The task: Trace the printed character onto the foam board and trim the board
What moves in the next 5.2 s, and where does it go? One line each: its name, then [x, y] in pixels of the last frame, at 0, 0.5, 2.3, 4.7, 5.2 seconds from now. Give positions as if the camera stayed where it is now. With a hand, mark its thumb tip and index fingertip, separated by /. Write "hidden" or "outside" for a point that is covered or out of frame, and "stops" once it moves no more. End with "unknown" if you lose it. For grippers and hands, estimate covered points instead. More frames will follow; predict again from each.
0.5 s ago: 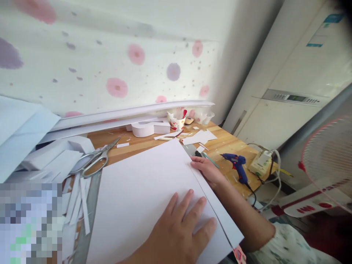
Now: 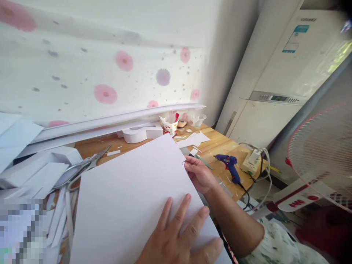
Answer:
large white foam board: [140, 199] [141, 196] hidden [127, 205] [150, 183]
black utility knife: hidden hidden [170, 170] [177, 158] [202, 150]
left hand: [196, 251]/[217, 243] [201, 259]/[216, 246] unknown
right hand: [184, 166]/[182, 158] [183, 164]/[181, 158] [176, 180]/[168, 176] [169, 153]/[164, 152] [191, 147]/[193, 145]

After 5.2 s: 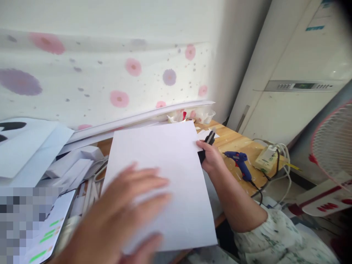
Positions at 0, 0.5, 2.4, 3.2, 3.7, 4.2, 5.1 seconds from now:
large white foam board: [158, 176] [123, 136] [81, 153] [81, 154] [81, 155] [90, 164] [85, 167]
black utility knife: [206, 146] [199, 133] [173, 148] [167, 153] [151, 174] [150, 181] [152, 180]
left hand: [147, 220]/[162, 196] [139, 214]/[147, 206] unknown
right hand: [196, 144]/[199, 142] [192, 125]/[193, 121] [167, 137]/[171, 140] [160, 143]/[163, 148] [143, 180]/[142, 180] [143, 181]/[147, 183] [144, 179]/[148, 181]

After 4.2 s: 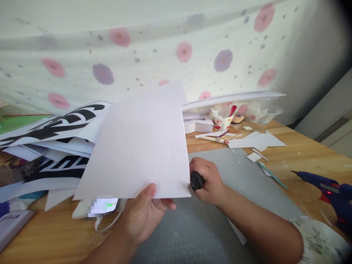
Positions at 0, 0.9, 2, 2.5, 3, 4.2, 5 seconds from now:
large white foam board: [140, 145] [137, 147] [132, 144] [151, 156] [181, 172] stops
black utility knife: [196, 180] [199, 181] [210, 157] [223, 167] [240, 161] [180, 183] [180, 181]
left hand: [157, 184]/[157, 166] [160, 189]/[164, 173] [164, 192]/[161, 178] [192, 201]/[195, 192] unknown
right hand: [188, 178]/[192, 182] [191, 177]/[195, 181] [198, 154]/[203, 161] [210, 158]/[210, 151] [230, 163]/[230, 161] [176, 181]/[168, 175] [182, 189]/[170, 183]

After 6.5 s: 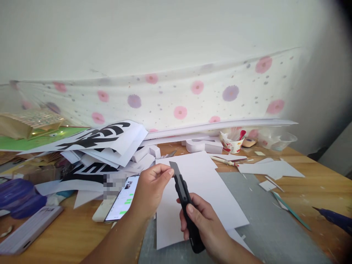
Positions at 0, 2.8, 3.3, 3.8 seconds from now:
right hand: [187, 204]/[179, 207] [184, 245]/[176, 221] [187, 243]/[179, 223] [203, 216]/[196, 201]

